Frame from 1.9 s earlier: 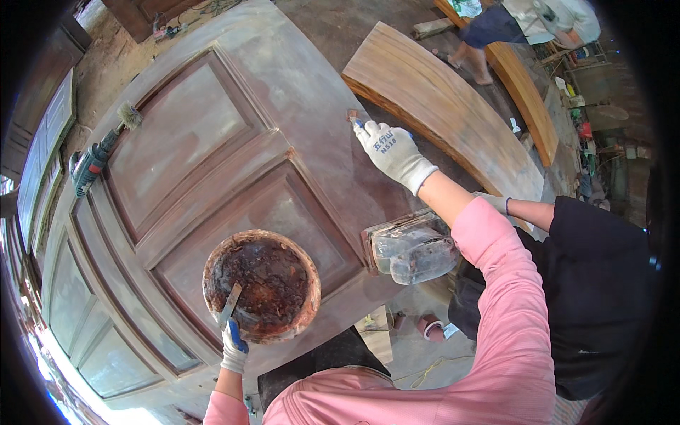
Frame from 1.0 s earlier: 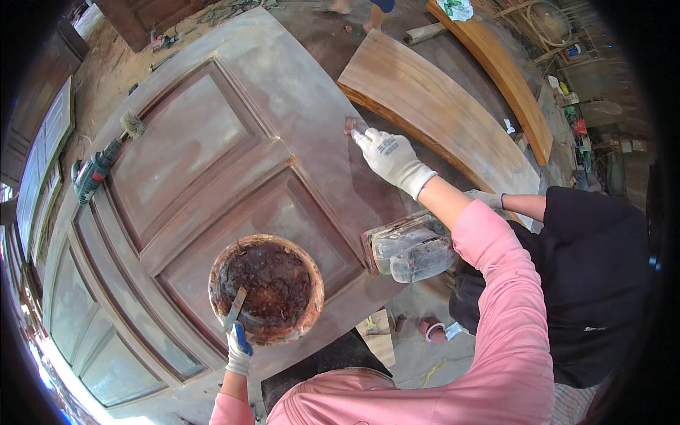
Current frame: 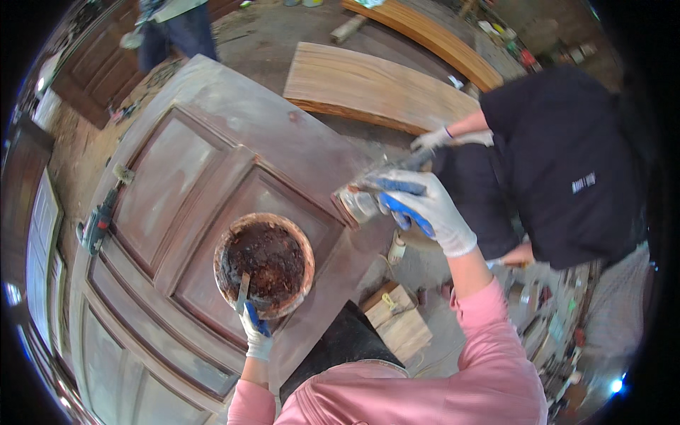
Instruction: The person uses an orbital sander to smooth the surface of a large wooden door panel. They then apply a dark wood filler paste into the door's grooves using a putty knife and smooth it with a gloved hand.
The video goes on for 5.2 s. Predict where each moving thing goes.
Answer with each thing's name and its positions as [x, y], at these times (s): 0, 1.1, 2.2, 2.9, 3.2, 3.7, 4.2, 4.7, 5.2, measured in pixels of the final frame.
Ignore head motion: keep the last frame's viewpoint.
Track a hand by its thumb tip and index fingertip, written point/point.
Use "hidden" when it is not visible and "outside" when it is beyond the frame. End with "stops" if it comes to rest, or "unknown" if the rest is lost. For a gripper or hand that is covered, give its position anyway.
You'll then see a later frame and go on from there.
small metal putty knife: [367, 186] [394, 213] [393, 209] [398, 195] [395, 200] [397, 197] [398, 200] [391, 208] [400, 205]
left hand: [241, 303]/[243, 289] [340, 286]/[336, 257] [340, 286]/[337, 258] [375, 235]/[382, 209] stops
right hand: [386, 195]/[369, 185] [391, 222]/[394, 214] [389, 221]/[388, 212] [397, 205]/[393, 197] [393, 208]/[394, 200] [394, 206]/[394, 198] [396, 208]/[396, 199] [392, 218]/[391, 208] [398, 215]/[397, 205]

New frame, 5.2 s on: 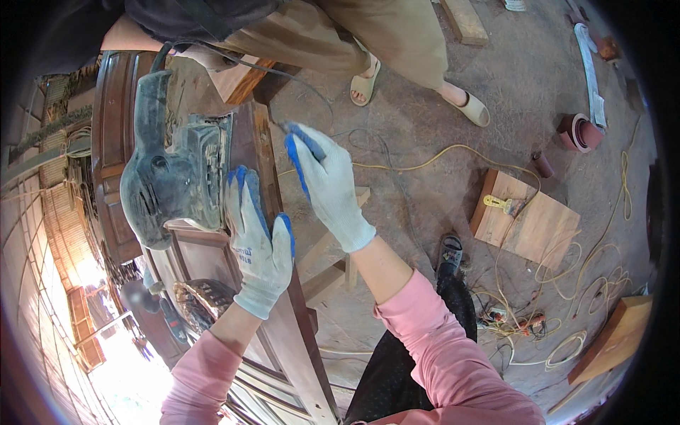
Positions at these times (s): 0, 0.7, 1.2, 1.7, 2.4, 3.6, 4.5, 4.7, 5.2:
small metal putty knife: [285, 127] [269, 125] [273, 138] [278, 125] [267, 128] [284, 136] [247, 203] [235, 228] hidden
right hand: [291, 146]/[288, 130] [277, 144]/[276, 125] [286, 154]/[281, 136] [288, 149]/[282, 130] [286, 148]/[273, 127] [290, 158]/[286, 138] [325, 186]/[321, 169] [244, 232]/[237, 219] [218, 316]/[222, 310]

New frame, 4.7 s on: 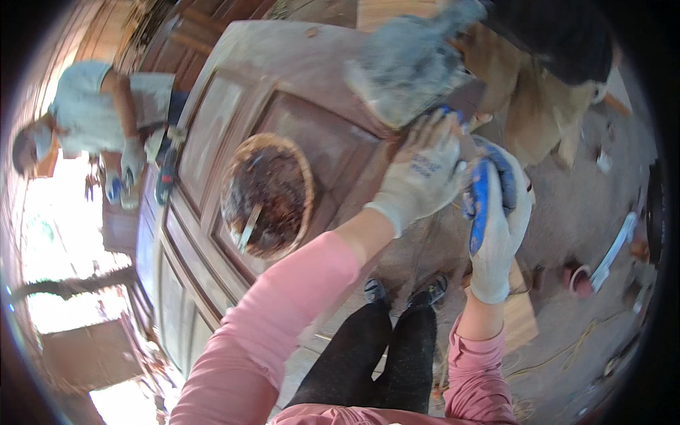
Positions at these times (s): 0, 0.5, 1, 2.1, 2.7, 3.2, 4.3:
small metal putty knife: [470, 152] hidden hidden hidden hidden [314, 208] [460, 124]
left hand: [456, 168]/[456, 124] [419, 218]/[421, 185] [446, 218]/[451, 189] [433, 210]/[435, 178] [435, 200]/[434, 174] [410, 188]/[433, 175] [403, 195]/[412, 154]
right hand: [483, 162]/[475, 148] [277, 204]/[286, 201] [296, 210]/[300, 203] [273, 216]/[278, 209] [274, 230]/[287, 222] [320, 193]/[325, 192] [457, 140]/[461, 128]

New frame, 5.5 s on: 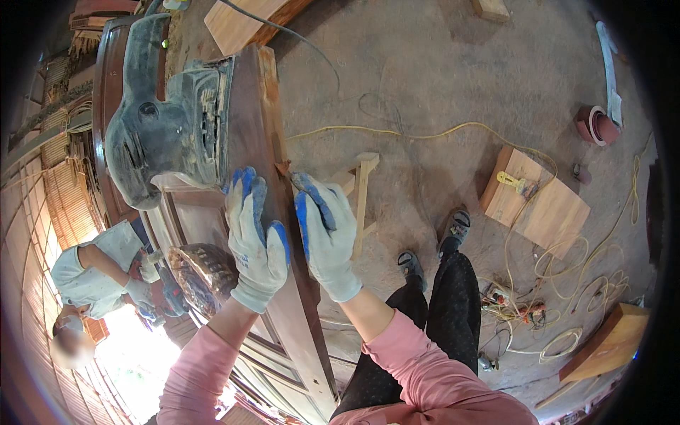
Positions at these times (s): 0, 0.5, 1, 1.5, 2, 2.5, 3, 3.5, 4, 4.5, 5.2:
small metal putty knife: [291, 177] [290, 183] [296, 198] [324, 206] [350, 206] [191, 299] hidden hidden hidden hidden [203, 294]
left hand: [275, 226]/[254, 183] [276, 225]/[256, 183] [272, 225]/[254, 184] [272, 224]/[253, 181] [280, 219]/[268, 179] [309, 206]/[286, 170] [318, 178]/[296, 142] [320, 198]/[297, 161] [317, 199]/[291, 162] [320, 196]/[291, 158] [309, 198]/[279, 159]
right hand: [304, 201]/[302, 178] [294, 213]/[294, 195] [306, 225]/[304, 202] [336, 222]/[332, 205] [363, 226]/[357, 205] [191, 294]/[192, 288] [210, 280]/[214, 273] [206, 272]/[204, 269] [219, 281]/[214, 280] [220, 271]/[216, 273] [192, 290]/[198, 288]

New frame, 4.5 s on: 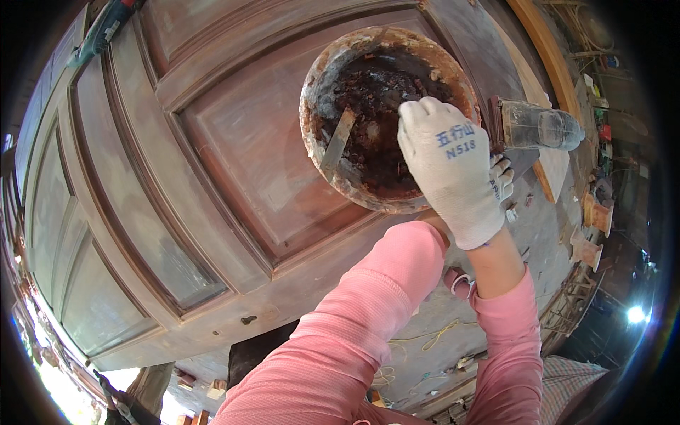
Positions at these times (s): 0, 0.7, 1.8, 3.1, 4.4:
small metal putty knife: hidden [447, 147] [483, 178] [479, 184] [485, 187]
left hand: [489, 205]/[502, 184] [489, 201]/[504, 178] [474, 182]/[493, 163] [482, 186]/[492, 157] [479, 185]/[491, 158]
right hand: [410, 127]/[413, 124] [478, 149]/[467, 149] [473, 194]/[480, 185] [472, 198]/[476, 187] [480, 200]/[481, 188]

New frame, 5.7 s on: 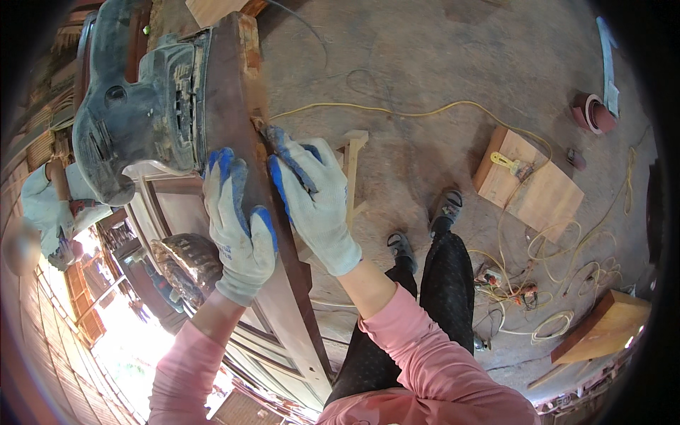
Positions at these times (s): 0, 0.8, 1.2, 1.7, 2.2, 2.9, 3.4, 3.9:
small metal putty knife: [266, 133] [288, 131] [293, 156] [290, 178] [294, 173] [266, 124] [265, 127] [271, 155]
right hand: [279, 168]/[278, 135] [298, 168]/[294, 141] [301, 180]/[297, 157] [306, 205]/[299, 181] [306, 196]/[299, 174] [283, 154]/[280, 125] [285, 156]/[279, 128] [290, 185]/[282, 160]

